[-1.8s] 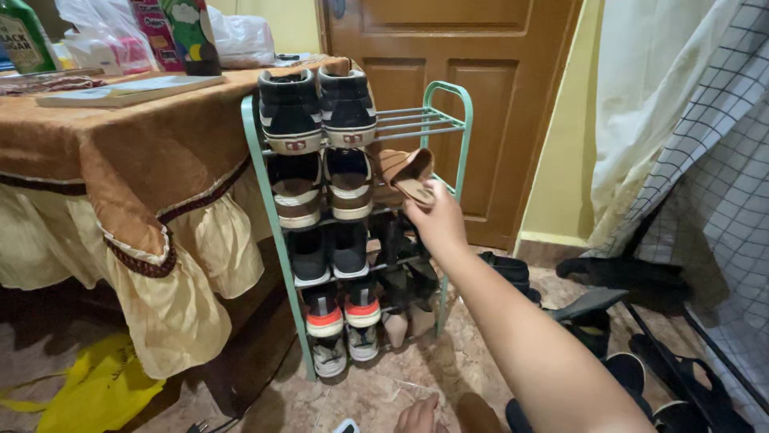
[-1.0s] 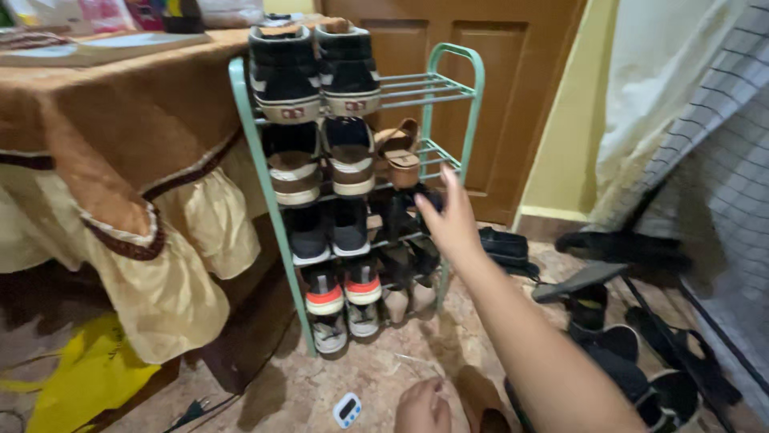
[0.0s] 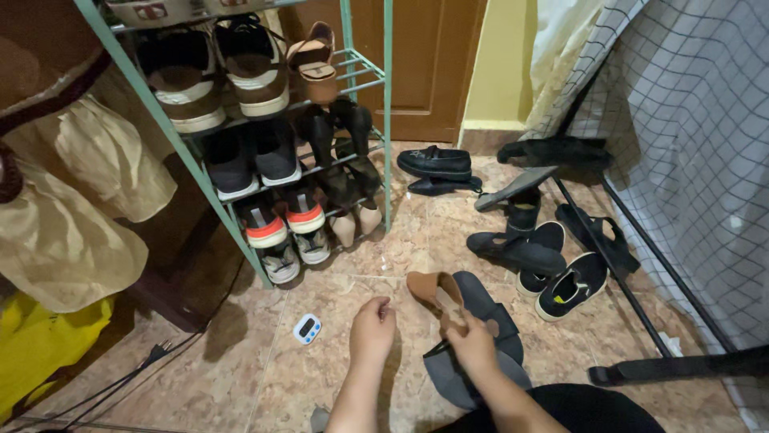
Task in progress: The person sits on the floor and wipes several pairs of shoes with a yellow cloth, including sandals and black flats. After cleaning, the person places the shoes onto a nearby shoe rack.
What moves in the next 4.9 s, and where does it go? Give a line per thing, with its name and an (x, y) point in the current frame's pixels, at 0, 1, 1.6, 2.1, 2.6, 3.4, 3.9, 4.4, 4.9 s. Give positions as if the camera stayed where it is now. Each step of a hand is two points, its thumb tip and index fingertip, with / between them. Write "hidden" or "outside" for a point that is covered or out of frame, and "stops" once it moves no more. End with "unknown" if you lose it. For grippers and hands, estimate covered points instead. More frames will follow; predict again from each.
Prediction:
tan heeled sandal: (437, 297) (332, 33) (346, 29) (337, 25) (340, 36) (339, 25) (338, 32) (337, 38) (352, 45)
left hand: (388, 307)/(386, 298) (388, 306)/(388, 296) (398, 307)/(398, 298) (401, 307)/(402, 300) (407, 307)/(405, 303) (408, 310)/(410, 305) (412, 312)/(415, 305) (414, 312)/(416, 306) (407, 313)/(409, 308)
right hand: (450, 327)/(462, 306) (382, 80)/(359, 44) (363, 77)/(363, 39) (355, 73)/(350, 34) (350, 79)/(355, 53) (347, 65)/(350, 20) (345, 68)/(346, 33) (334, 69)/(352, 56) (371, 154)/(386, 111)

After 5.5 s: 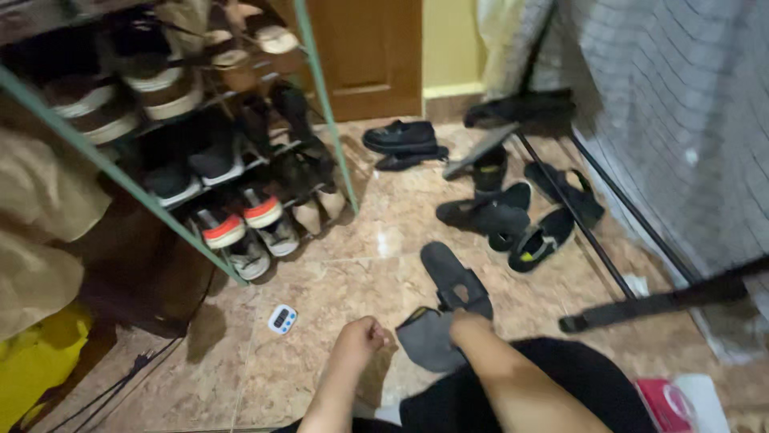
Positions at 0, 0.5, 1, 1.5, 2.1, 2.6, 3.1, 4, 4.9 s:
yellow and grey cloth: (430, 339) (424, 278) (469, 243) (460, 261) (465, 256) (460, 256) (456, 260) (503, 311) (427, 367)
black pointed slingback flat: (481, 152) (481, 152) (487, 142) (470, 133) (390, 277) (404, 303) stops
black pointed slingback flat: (408, 159) (408, 159) (408, 159) (408, 159) (408, 159) (408, 159) (407, 163) (406, 217) (406, 217)
left hand: (380, 330)/(376, 334) (449, 338)/(442, 327) (489, 161)/(484, 152) (464, 143)/(453, 130) (375, 274)/(374, 275) (423, 218)/(417, 217) (425, 172)/(420, 164) outside/(425, 430) (409, 342)/(409, 336)
right hand: (444, 341)/(451, 329) (464, 253)/(457, 254) (488, 232)/(470, 229) (472, 239)/(456, 239) (489, 236)/(475, 235) (484, 234)/(468, 236) (480, 242)/(464, 241) (505, 314)/(513, 305) (452, 329)/(435, 328)

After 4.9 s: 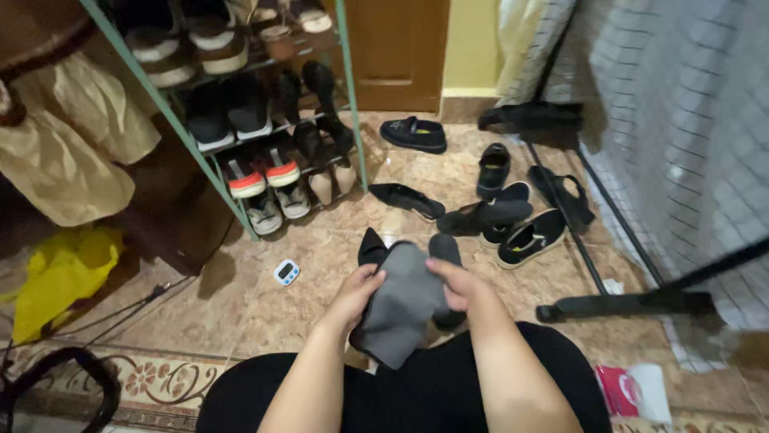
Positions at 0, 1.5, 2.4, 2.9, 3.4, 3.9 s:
yellow and grey cloth: (399, 301) (390, 260) (372, 245) (401, 238) (386, 237) (403, 210)
black pointed slingback flat: (373, 249) (369, 306) (363, 270) (387, 263) (350, 252) (385, 291)
left hand: (386, 277)/(387, 276) (365, 298)/(356, 291) (344, 237)/(370, 242) (373, 239)/(384, 244) (318, 226)/(344, 225) (373, 242)/(395, 249)
right hand: (424, 270)/(411, 272) (367, 307)/(369, 297) (366, 271)/(363, 269) (393, 243)/(387, 256) (401, 221)/(391, 228) (381, 245)/(383, 223)

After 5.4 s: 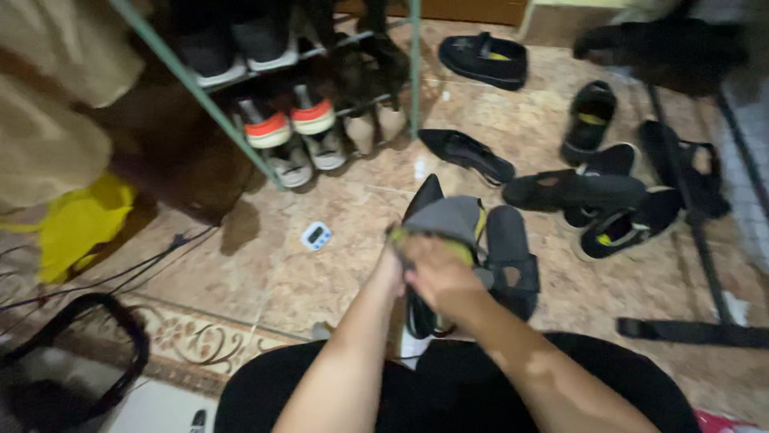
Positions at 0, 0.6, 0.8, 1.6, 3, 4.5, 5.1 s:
yellow and grey cloth: (442, 231) (480, 202) (433, 214) (492, 214) (427, 240) (403, 284) (426, 290)
black pointed slingback flat: (423, 259) (434, 277) (426, 272) (444, 276) (416, 214) (383, 221) (386, 225)
left hand: (397, 217)/(434, 221) (423, 231)/(450, 247) (407, 221)/(437, 226) (431, 231)/(461, 249) (393, 216)/(429, 219) (347, 212)/(375, 197) (349, 213)/(375, 199)
right hand: (412, 276)/(409, 243) (464, 216)/(460, 193) (432, 245)/(423, 223) (473, 216)/(473, 192) (396, 291)/(390, 246) (398, 307)/(390, 274) (427, 257)/(414, 250)

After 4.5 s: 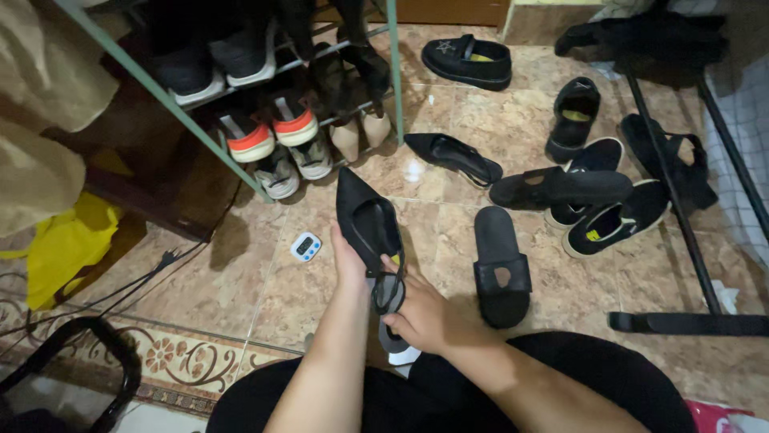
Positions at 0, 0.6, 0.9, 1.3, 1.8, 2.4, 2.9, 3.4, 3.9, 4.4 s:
yellow and grey cloth: (389, 295) (413, 300) (392, 273) (417, 296) (480, 303) (499, 285) stops
black pointed slingback flat: (369, 231) (372, 234) (357, 238) (396, 235) (373, 241) (365, 252) stops
black pointed slingback flat: (453, 158) (453, 158) (453, 158) (453, 158) (453, 158) (453, 158) (408, 169) (439, 366) outside (356, 410)
left hand: (331, 223)/(360, 207) (334, 223)/(360, 209) (314, 231)/(338, 213) (388, 232)/(379, 225) (391, 280)/(376, 259) (417, 286)/(402, 283) (409, 259)/(406, 267) (419, 275)/(429, 312) (359, 327)/(450, 357) (361, 289)/(404, 291)
right hand: (384, 320)/(374, 286) (412, 267)/(399, 260) (386, 311)/(373, 275) (410, 280)/(400, 260) (473, 242)/(474, 246) (459, 224)/(469, 206) (415, 214)/(420, 218) (487, 253)/(483, 272) (483, 343)/(468, 384) (417, 378)/(411, 375)

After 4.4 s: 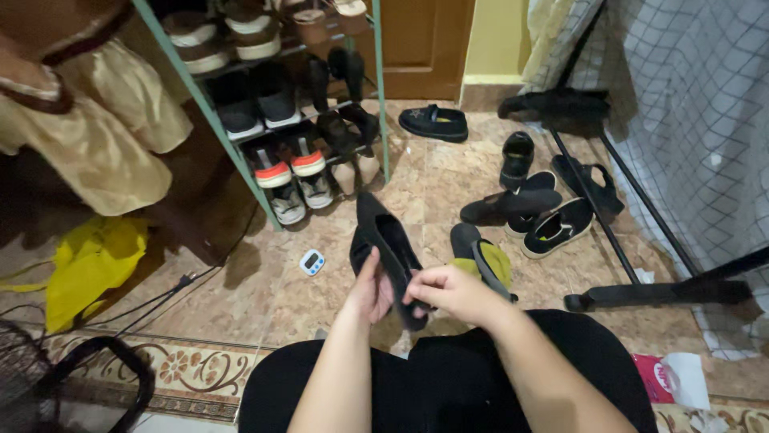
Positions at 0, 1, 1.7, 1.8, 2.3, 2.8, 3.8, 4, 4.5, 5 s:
yellow and grey cloth: (485, 267) (453, 218) (459, 231) (457, 227) (393, 246) (413, 258) (444, 294) (467, 242) (471, 216) (410, 235)
black pointed slingback flat: (390, 256) (394, 231) (428, 228) (427, 227) (359, 229) (357, 230) (361, 217) (387, 217) (441, 215) (378, 214)
left hand: (373, 249)/(402, 252) (373, 229)/(409, 232) (419, 241)/(434, 246) (418, 242)/(431, 245) (343, 232)/(371, 225) (335, 235)/(372, 225) (340, 221)/(380, 216) (366, 224)/(404, 232) (433, 241)/(445, 252) (365, 229)/(390, 229)
right hand: (418, 281)/(414, 286) (472, 216)/(474, 209) (434, 227)/(427, 219) (435, 227)/(425, 219) (412, 250)/(409, 245) (394, 279)/(392, 265) (438, 260)/(426, 249) (476, 221)/(471, 206) (454, 222)/(435, 208) (404, 263)/(400, 244)

